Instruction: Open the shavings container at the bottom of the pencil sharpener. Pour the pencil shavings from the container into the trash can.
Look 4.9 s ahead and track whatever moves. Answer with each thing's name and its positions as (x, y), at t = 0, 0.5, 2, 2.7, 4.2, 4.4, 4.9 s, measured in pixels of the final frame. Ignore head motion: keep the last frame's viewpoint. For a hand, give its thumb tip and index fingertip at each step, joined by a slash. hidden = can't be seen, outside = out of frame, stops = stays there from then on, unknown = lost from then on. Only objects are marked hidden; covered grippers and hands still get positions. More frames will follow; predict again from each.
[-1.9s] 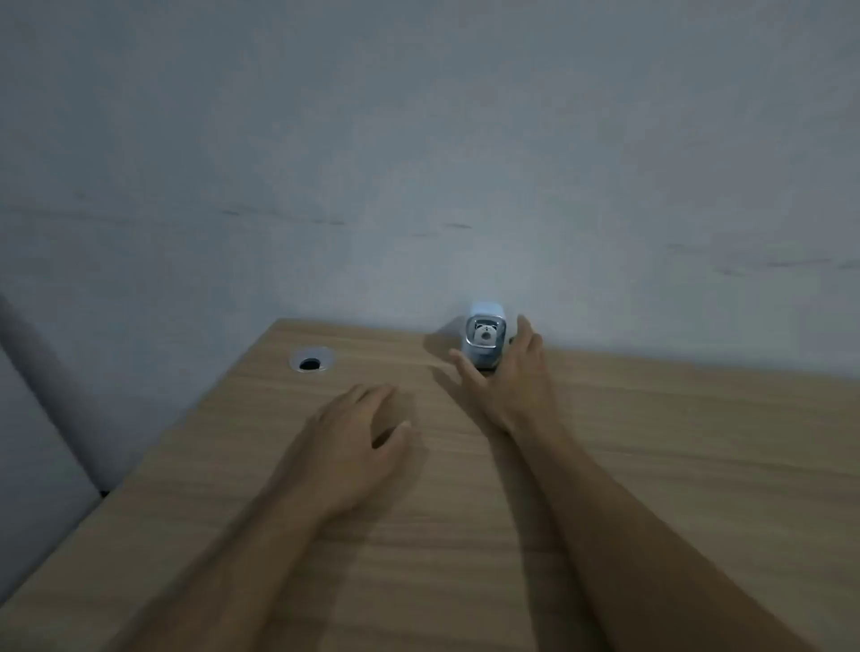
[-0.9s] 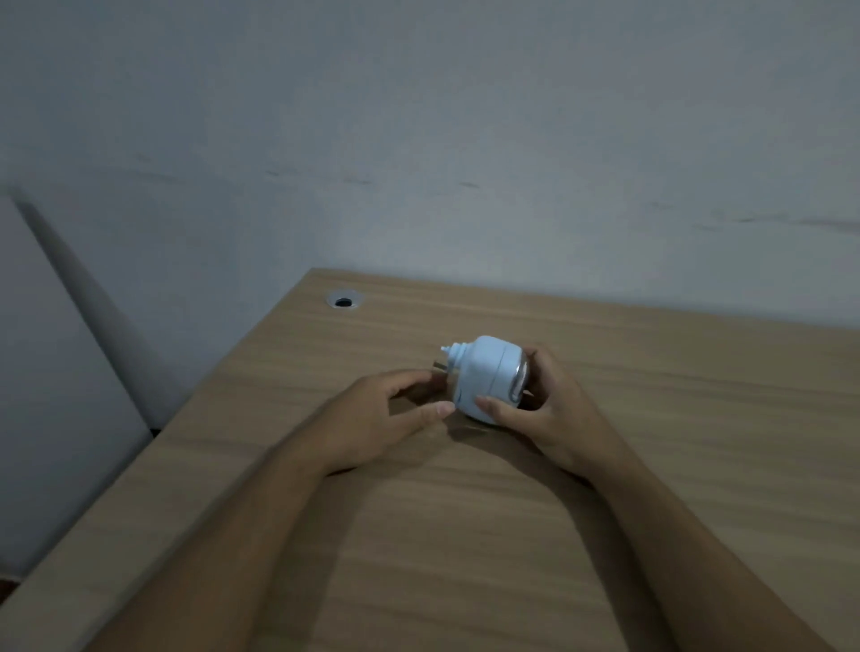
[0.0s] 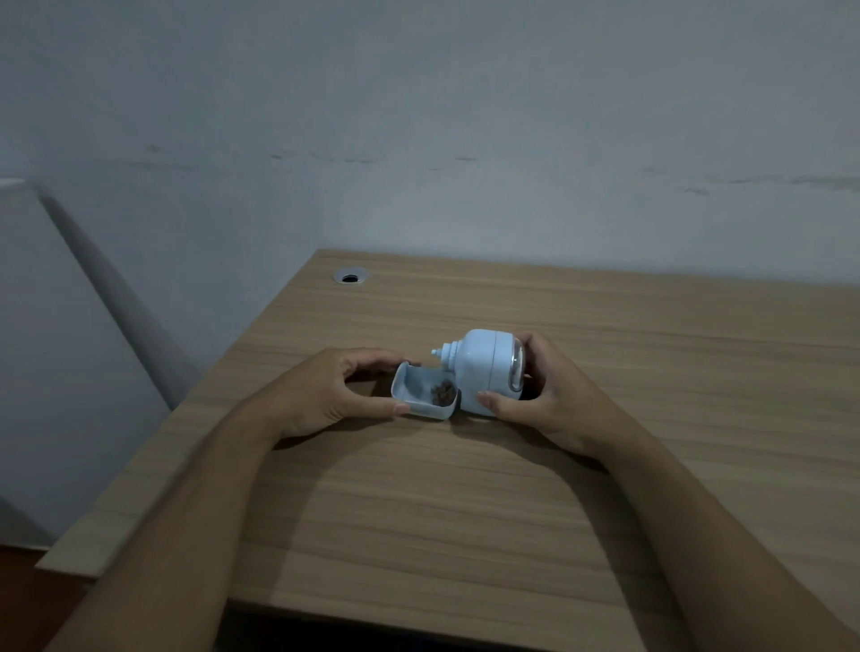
light blue pencil sharpener: (488, 370) (486, 365) (505, 332) stops
translucent blue shavings container: (425, 391) (402, 406) outside outside outside outside outside
left hand: (403, 408)/(415, 365) (375, 430)/(386, 377) outside outside outside outside outside
right hand: (483, 399)/(494, 350) (487, 406)/(509, 349) outside outside outside outside outside

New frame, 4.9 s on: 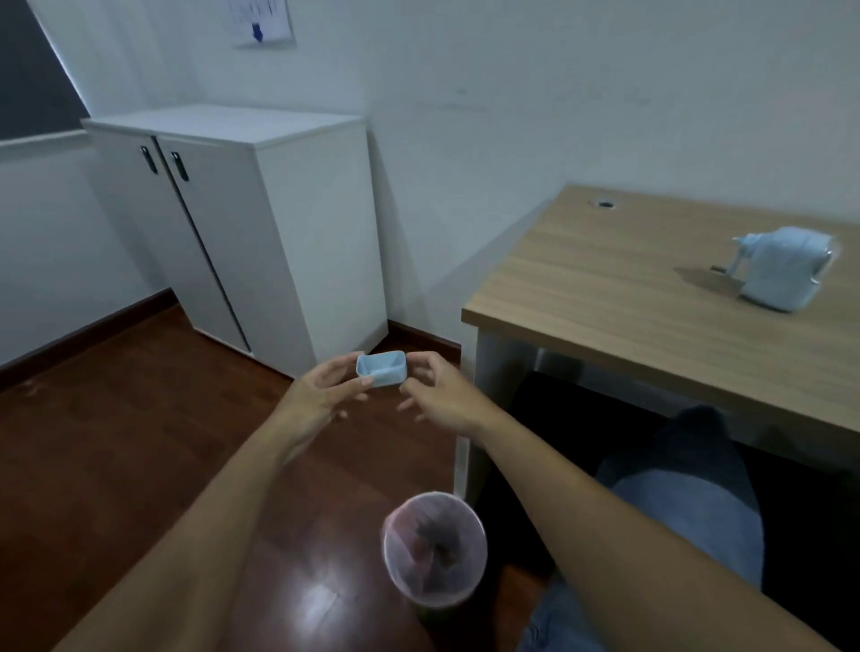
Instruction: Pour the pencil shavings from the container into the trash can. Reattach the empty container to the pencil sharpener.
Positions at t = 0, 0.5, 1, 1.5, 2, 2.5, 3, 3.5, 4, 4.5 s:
light blue pencil sharpener: (785, 268) (785, 268) (785, 268) (743, 275) (738, 265) (745, 267) (747, 270) (742, 276) (727, 274) (732, 276)
translucent blue shavings container: (382, 368) (439, 257) (627, 259) (717, 275) (726, 254) (726, 244) (725, 250) (728, 254) hidden hidden
left hand: (372, 383)/(367, 359) (423, 262)/(419, 247) (615, 263)/(607, 247) (701, 274)/(687, 257) (708, 252)/(706, 238) (713, 250)/(707, 231) (705, 257)/(707, 238) (708, 261)/(712, 239) (742, 260)/(726, 206) (728, 240)/(726, 228)
right hand: (398, 376)/(402, 353) (466, 268)/(467, 239) (728, 238)/(723, 212) (775, 286)/(797, 255) (779, 267)/(786, 240) (785, 266)/(786, 234) (787, 268)/(792, 235) (789, 274)/(794, 244) (776, 269)/(786, 242) (778, 276)/(801, 245)

